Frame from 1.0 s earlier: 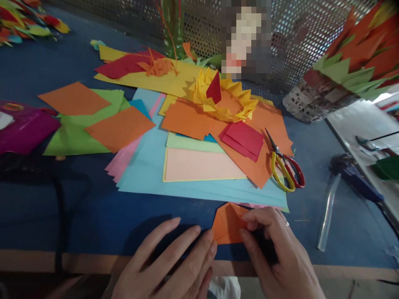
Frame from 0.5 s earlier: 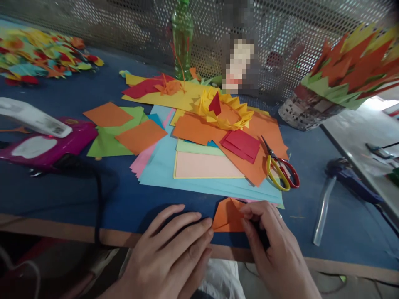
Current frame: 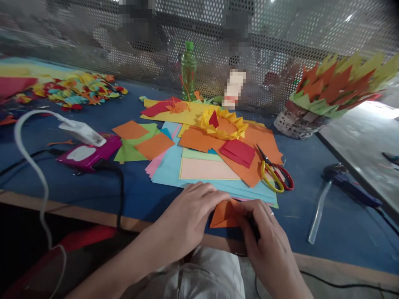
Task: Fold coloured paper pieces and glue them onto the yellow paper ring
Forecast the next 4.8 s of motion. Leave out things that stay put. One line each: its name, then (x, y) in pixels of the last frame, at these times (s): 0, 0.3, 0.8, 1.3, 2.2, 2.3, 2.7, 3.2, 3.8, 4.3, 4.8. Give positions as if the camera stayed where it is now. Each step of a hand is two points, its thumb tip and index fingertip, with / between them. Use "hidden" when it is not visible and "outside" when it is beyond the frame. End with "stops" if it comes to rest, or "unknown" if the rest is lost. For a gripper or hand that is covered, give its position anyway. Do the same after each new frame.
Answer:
folded orange paper: (225, 215) (226, 208) (214, 224) (212, 217) (210, 212) (210, 214) stops
left hand: (211, 209)/(235, 205) (210, 208)/(228, 210) (213, 234)/(223, 234) (209, 226)/(223, 226) (210, 220)/(218, 222) (209, 219)/(217, 222) unknown
right hand: (244, 217)/(236, 214) (251, 220)/(246, 219) (235, 235)/(227, 233) (231, 229)/(221, 222) (228, 221)/(226, 220) (227, 221)/(225, 219) (227, 225)/(228, 213) (227, 222)/(226, 224) (228, 220)/(229, 222) (228, 218)/(227, 217) (228, 222)/(220, 218)

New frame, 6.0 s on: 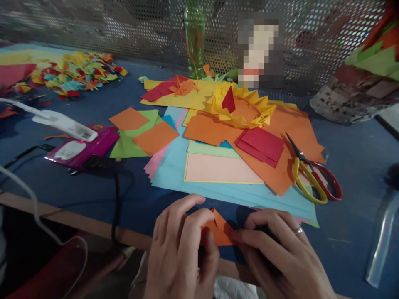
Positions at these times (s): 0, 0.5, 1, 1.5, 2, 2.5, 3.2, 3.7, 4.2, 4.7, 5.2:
folded orange paper: (218, 229) (217, 232) (211, 224) (214, 225) (218, 235) (210, 240) (203, 244) (198, 280) (221, 298) (230, 258) (233, 246)
left hand: (200, 229)/(212, 219) (189, 237)/(212, 210) (238, 285)/(238, 242) (237, 280)/(239, 241) (223, 286)/(220, 230) (200, 270)/(202, 227) (184, 269)/(189, 240) (166, 271)/(204, 265) (195, 263)/(232, 274) (202, 258)/(219, 258) (210, 265)/(231, 251)
right hand: (249, 242)/(238, 236) (248, 240)/(237, 235) (247, 237)/(243, 229) (258, 240)/(245, 232) (234, 269)/(231, 236) (225, 272)/(223, 240) (207, 267)/(196, 254) outside unknown

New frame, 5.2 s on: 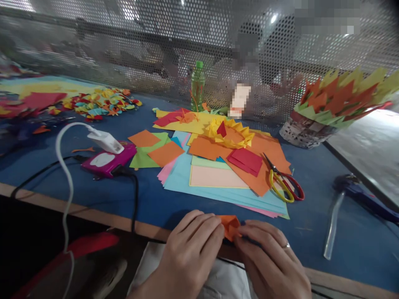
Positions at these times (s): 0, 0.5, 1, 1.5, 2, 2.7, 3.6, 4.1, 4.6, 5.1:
folded orange paper: (228, 227) (228, 227) (228, 225) (232, 224) (230, 222) (230, 223) (225, 222) stops
left hand: (213, 237)/(227, 230) (222, 249)/(228, 231) (225, 239)/(231, 229) (223, 233)/(235, 232) (225, 229)/(231, 232) (223, 223)/(226, 226) (219, 232)/(237, 221) (228, 252)/(235, 231) (227, 256)/(235, 236) (229, 264)/(234, 242)
right hand: (246, 244)/(236, 244) (244, 237)/(239, 234) (243, 233)/(238, 232) (247, 232)/(243, 234) (247, 229)/(245, 231) (245, 228)/(249, 225) (250, 226)/(246, 218) (260, 224)/(249, 219) (237, 217)/(234, 218) (238, 223)/(229, 218)

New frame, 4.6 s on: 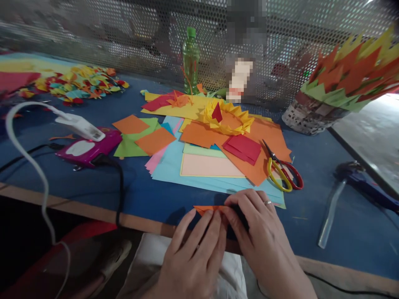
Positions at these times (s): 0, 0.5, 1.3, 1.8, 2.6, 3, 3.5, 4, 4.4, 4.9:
folded orange paper: (212, 212) (214, 213) (219, 218) stops
left hand: (217, 248)/(227, 227) (219, 256)/(226, 233) (213, 227)/(218, 235) (216, 226)/(219, 236) (217, 221)/(219, 229) (216, 221)/(217, 230) (215, 218)/(213, 229) (213, 218)/(212, 229) (213, 216)/(211, 228) (207, 213)/(211, 216)
right hand: (229, 208)/(226, 209) (231, 214)/(221, 210) (241, 235)/(231, 231) (237, 238)/(234, 239) (237, 238)/(236, 238) (236, 235)/(234, 236) (235, 231)/(236, 233) (233, 230)/(238, 237) (235, 229)/(240, 230) (239, 230)/(241, 229)

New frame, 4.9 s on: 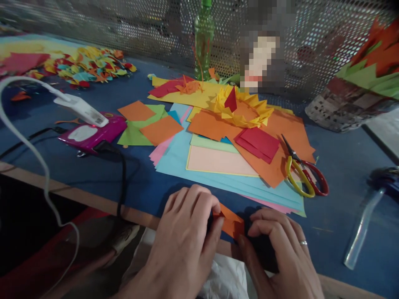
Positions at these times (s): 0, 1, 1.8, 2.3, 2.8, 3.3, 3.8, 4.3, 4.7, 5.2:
folded orange paper: (230, 222) (227, 224) (226, 228) (224, 230) (222, 226) (225, 226) (226, 223) (225, 227) (225, 228) (226, 223)
left hand: (213, 214)/(218, 219) (211, 220)/(221, 213) (208, 222)/(219, 213) (227, 267)/(228, 265) (219, 264)/(229, 256) (209, 259)/(223, 251) (223, 264)/(229, 239) (217, 255)/(225, 240) (208, 249)/(221, 247) (202, 263)/(218, 250)
right hand: (248, 236)/(251, 235) (240, 216)/(234, 206) (237, 220)/(226, 210) (228, 213)/(225, 207) (237, 241)/(222, 228) (249, 258)/(227, 237) (241, 256)/(228, 239) (241, 246)/(229, 232) (235, 246)/(225, 242) (231, 231)/(231, 236)

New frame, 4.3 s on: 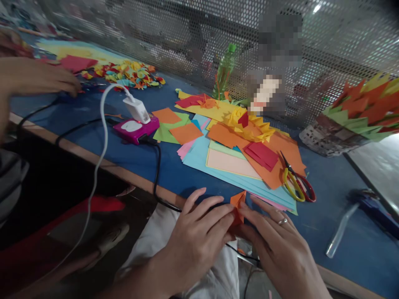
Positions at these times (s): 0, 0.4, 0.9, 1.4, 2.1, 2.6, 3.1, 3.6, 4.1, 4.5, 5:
folded orange paper: (238, 209) (238, 209) (237, 209) (238, 200) (238, 201) (245, 191) (237, 203) (235, 202) stops
left hand: (232, 228)/(238, 217) (225, 223)/(234, 223) (220, 234)/(231, 227) (221, 229)/(235, 217) (223, 231)/(234, 219) (230, 207)/(246, 196) (221, 208)/(233, 212) (213, 218)/(235, 214) (206, 218)/(233, 216) (211, 221)/(235, 218) (213, 222)/(234, 218)
right hand: (250, 224)/(241, 213) (246, 222)/(237, 220) (241, 215)/(240, 220) (242, 208)/(243, 214) (241, 208)/(243, 213) (245, 209)/(240, 211) (246, 213)/(242, 215) (244, 207)/(241, 211) (240, 205)/(241, 211) stops

